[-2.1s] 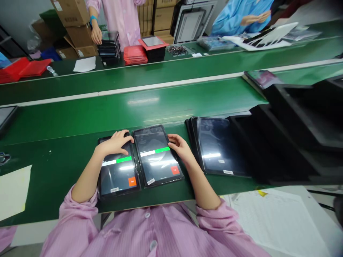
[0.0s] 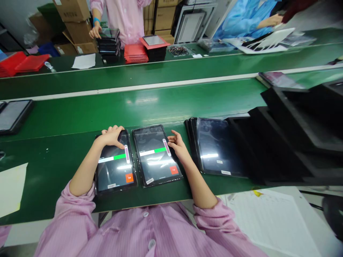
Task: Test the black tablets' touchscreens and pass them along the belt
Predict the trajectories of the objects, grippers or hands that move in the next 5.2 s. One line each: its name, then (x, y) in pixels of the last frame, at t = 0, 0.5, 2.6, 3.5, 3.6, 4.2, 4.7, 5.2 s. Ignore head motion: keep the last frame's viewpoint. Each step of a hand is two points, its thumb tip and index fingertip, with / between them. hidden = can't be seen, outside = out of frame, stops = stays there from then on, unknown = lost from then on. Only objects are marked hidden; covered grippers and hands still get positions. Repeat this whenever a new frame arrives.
black tablet: (115, 163) (115, 163) (115, 163) (115, 163) (115, 163) (115, 163) (115, 163) (117, 170)
left hand: (124, 148)/(125, 132) (123, 146)/(124, 131) (125, 150)/(124, 133) (99, 176)/(94, 158) (103, 166)/(100, 151) (128, 136)/(126, 132) (99, 154)/(93, 148) (96, 160)/(104, 159)

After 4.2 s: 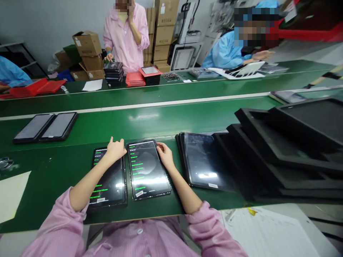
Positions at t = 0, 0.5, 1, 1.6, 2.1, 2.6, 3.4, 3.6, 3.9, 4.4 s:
black tablet: (109, 176) (109, 176) (111, 179) (131, 170) (142, 170) (133, 152) (126, 110) stops
black tablet: (148, 168) (148, 168) (148, 168) (160, 175) (151, 200) (139, 174) (128, 125) stops
black tablet: (34, 127) (34, 127) (34, 127) (34, 127) (34, 127) (34, 127) (34, 127) (34, 127) (34, 127) (71, 124)
black tablet: (59, 126) (59, 126) (59, 126) (59, 126) (59, 126) (59, 126) (59, 126) (75, 121) (79, 118) (82, 119)
left hand: (124, 149)/(122, 145) (96, 164)/(91, 158) (92, 169)/(100, 170) (108, 159)/(110, 154) (130, 177)/(130, 169) (129, 154)/(131, 148) (76, 139)/(78, 137) (68, 138)/(79, 133) (69, 134)/(77, 131) (73, 135)/(80, 134)
right hand: (157, 147)/(155, 144) (157, 147)/(156, 146) (158, 147)/(156, 145) (158, 156)/(151, 146) (172, 197)/(174, 208) (156, 175)/(149, 175) (134, 154)/(129, 152) stops

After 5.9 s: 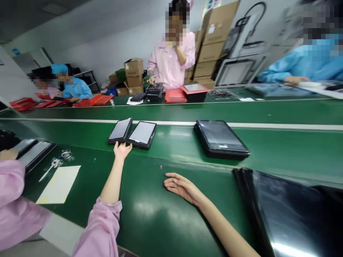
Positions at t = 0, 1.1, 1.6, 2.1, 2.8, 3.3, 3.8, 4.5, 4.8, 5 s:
black tablet: (120, 130) (147, 160) (155, 193) (148, 192) stops
black tablet: (143, 133) (175, 158) (195, 215) (188, 222) (191, 217) stops
left hand: (118, 141)/(122, 141) (155, 171)/(159, 174) (156, 247)/(160, 237) outside/(162, 254) (141, 233)/(136, 210) (138, 222)/(136, 197) (129, 204)/(125, 186) (130, 198)/(128, 181) (132, 197)/(131, 181) (131, 193)/(130, 178)
right hand: (173, 181)/(167, 176) (213, 177)/(210, 179) (235, 238)/(226, 225) outside (223, 251)/(208, 243) (238, 256)/(216, 239) (196, 233)/(185, 221) (190, 229)/(184, 211) (184, 222)/(183, 200) (194, 195)/(196, 177)

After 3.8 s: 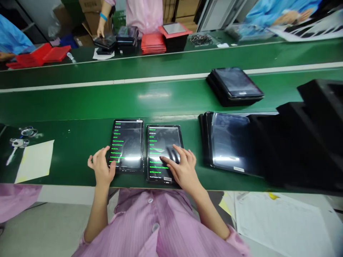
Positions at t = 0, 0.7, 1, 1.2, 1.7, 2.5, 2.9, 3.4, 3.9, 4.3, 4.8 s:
left hand: (114, 159)/(109, 147) (115, 155)/(111, 143) (116, 154)/(114, 142) (115, 151)/(113, 140) (138, 119)/(139, 119) (137, 124)/(136, 125) (137, 123)/(137, 124) (142, 120)/(144, 121) (138, 111)/(138, 123) (144, 122)/(146, 122) (143, 124)/(147, 124)
right hand: (169, 163)/(162, 158) (165, 161)/(161, 152) (161, 159)/(160, 145) (168, 139)/(171, 125) (185, 123)/(174, 122) (177, 127)/(170, 132) (182, 126)/(173, 129) (184, 125)/(174, 126) (187, 123)/(177, 122) (183, 123)/(180, 131) (197, 118)/(179, 122)

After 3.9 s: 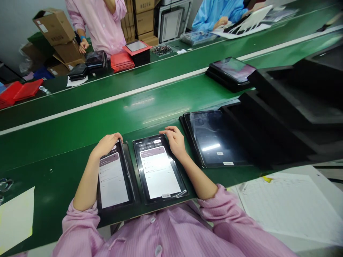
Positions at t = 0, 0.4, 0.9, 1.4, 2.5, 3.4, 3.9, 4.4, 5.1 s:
left hand: (118, 132)/(123, 142) (127, 141)/(131, 139) (127, 143)/(133, 141) (120, 145)/(125, 135) (122, 161)/(124, 136) (122, 170)/(126, 140) (121, 166)/(128, 154) (121, 166)/(128, 151) (121, 166)/(128, 151)
right hand: (168, 131)/(159, 132) (165, 131)/(165, 139) (174, 126)/(160, 132) (161, 135)/(155, 140) (162, 140)/(164, 130) (167, 147)/(167, 140) (166, 149)/(168, 147) (166, 148)/(166, 144) (166, 148)/(166, 143)

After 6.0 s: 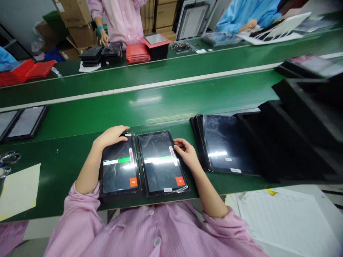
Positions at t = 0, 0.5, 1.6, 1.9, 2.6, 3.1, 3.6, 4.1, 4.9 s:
left hand: (128, 138)/(131, 129) (125, 132)/(128, 135) (127, 132)/(129, 133) (126, 132)/(129, 135) (100, 176)/(96, 162) (101, 177)/(95, 159) (131, 139)/(134, 135) (136, 138)/(137, 140) (135, 139)/(132, 132)
right hand: (174, 146)/(173, 141) (173, 146)/(173, 141) (174, 146)/(173, 141) (173, 146)/(173, 142) (165, 172)/(160, 168) (158, 192)/(152, 188) (161, 163)/(153, 159) (172, 139)/(171, 135) (175, 140)/(176, 140)

